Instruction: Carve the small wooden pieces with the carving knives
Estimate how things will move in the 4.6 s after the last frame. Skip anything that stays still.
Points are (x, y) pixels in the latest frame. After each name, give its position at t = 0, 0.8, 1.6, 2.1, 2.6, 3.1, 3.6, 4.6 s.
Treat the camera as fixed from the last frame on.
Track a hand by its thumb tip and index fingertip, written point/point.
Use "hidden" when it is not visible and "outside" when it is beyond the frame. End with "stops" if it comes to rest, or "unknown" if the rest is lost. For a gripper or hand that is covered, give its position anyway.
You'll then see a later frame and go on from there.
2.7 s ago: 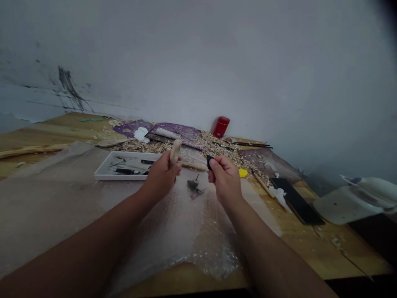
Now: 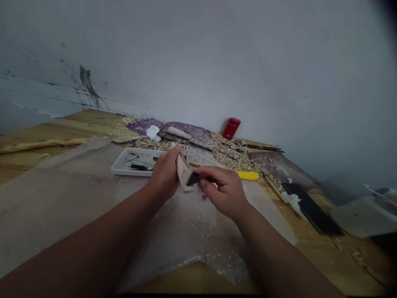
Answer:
small carved wooden spoon: (182, 170) (182, 169) (186, 172) (187, 175) (186, 176) (186, 177) (187, 175) (190, 181)
short black blade: (194, 179) (197, 174) (202, 173) (201, 173) (199, 176) (200, 175) (203, 172) (209, 165)
left hand: (181, 147)/(183, 163) (178, 147)/(184, 162) (179, 147)/(184, 162) (184, 151)/(188, 165) (189, 153)/(191, 168) (188, 152)/(190, 168) (189, 153)/(188, 170) (207, 169)/(201, 172)
right hand: (202, 181)/(193, 173) (197, 179)/(199, 175) (200, 175)/(206, 185) (199, 176)/(205, 187) (198, 179)/(206, 191) (197, 180)/(205, 191) (201, 176)/(207, 183) (249, 175)/(247, 167)

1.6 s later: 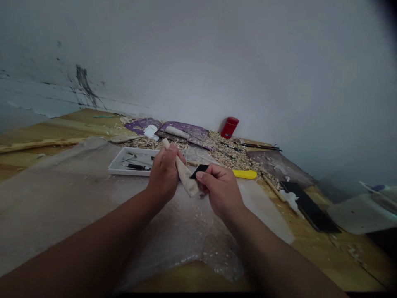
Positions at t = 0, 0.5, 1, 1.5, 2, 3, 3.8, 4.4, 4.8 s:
small carved wooden spoon: (182, 171) (184, 174) (182, 175) (183, 175) (184, 174) (187, 180) stops
short black blade: (199, 171) (198, 172) (196, 175) (196, 174) (200, 171) (206, 163) stops
left hand: (175, 146)/(181, 161) (181, 150)/(185, 164) (186, 152)/(188, 167) (185, 150)/(187, 166) (186, 152)/(186, 169) (205, 168)/(198, 171) stops
right hand: (197, 173)/(203, 184) (196, 175)/(202, 186) (195, 178)/(203, 189) (194, 178)/(201, 190) (198, 175)/(205, 181) (246, 174)/(245, 166) (296, 199)/(305, 187) (299, 196)/(312, 194) (328, 218)/(329, 223)

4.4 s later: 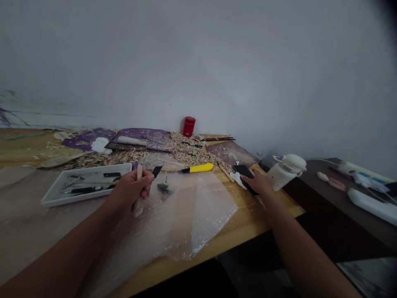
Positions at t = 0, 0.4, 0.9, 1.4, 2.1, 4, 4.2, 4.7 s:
small carved wooden spoon: (138, 190) (140, 192) (142, 194) (142, 193) (134, 194) (136, 200) stops
short black blade: (156, 171) (158, 173) (160, 175) (156, 177) (148, 195) stops
left hand: (156, 177)/(150, 180) (157, 177)/(151, 181) (158, 180)/(153, 184) (157, 177)/(151, 184) (125, 163)/(129, 179) (127, 163)/(133, 183) (128, 163)/(133, 183) (137, 167)/(136, 184)
right hand: (243, 176)/(252, 171) (260, 187)/(262, 190) (193, 194)/(192, 192) (157, 172)/(161, 180) (144, 198)/(151, 204) (144, 197)/(153, 205) (145, 196)/(154, 205) (145, 196)/(150, 204)

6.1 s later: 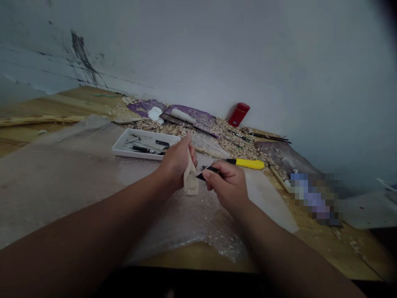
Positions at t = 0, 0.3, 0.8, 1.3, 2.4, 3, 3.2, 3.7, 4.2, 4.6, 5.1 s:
small carved wooden spoon: (190, 172) (191, 174) (190, 178) (191, 161) (202, 153) (208, 148) (218, 141) (209, 152) (192, 186) (189, 186) (188, 188)
short black blade: (206, 173) (204, 172) (206, 174) (223, 156) hidden hidden hidden hidden (227, 162) stops
left hand: (192, 134)/(191, 153) (191, 134)/(191, 154) (198, 140)/(196, 159) (189, 133)/(189, 148) (157, 113)/(154, 113) (170, 114)/(172, 131) (189, 262)/(201, 231) (164, 153)/(163, 153) (163, 150)/(164, 147) (159, 142)/(159, 139) (156, 146)/(155, 148)
right hand: (204, 171)/(208, 181) (203, 171)/(205, 181) (199, 176)/(203, 184) (218, 156)/(222, 160) (205, 165)/(204, 154) (210, 160)/(210, 152) (220, 155)/(221, 147) (214, 163)/(213, 157) (198, 192)/(196, 184) (196, 196)/(197, 186) (196, 197)/(196, 186)

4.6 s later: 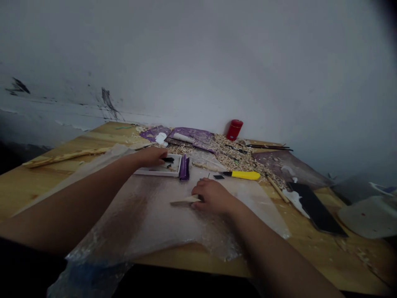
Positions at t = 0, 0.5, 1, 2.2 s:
left hand: (164, 163)/(163, 161) (161, 166)/(161, 168) (185, 166)/(183, 167) (188, 178)/(188, 180)
right hand: (193, 207)/(195, 199) (193, 208)/(195, 199) (196, 181)/(194, 169) (209, 169)/(210, 162)

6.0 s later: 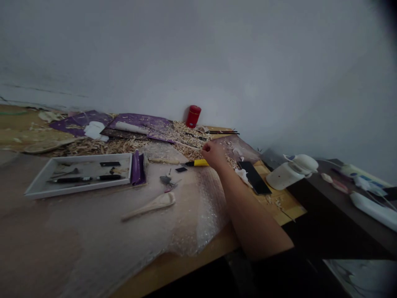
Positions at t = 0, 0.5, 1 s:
thin wooden stick: (188, 147) (182, 145) (172, 154)
right hand: (203, 150)/(203, 152) (198, 150)/(197, 150) (189, 159)/(190, 160)

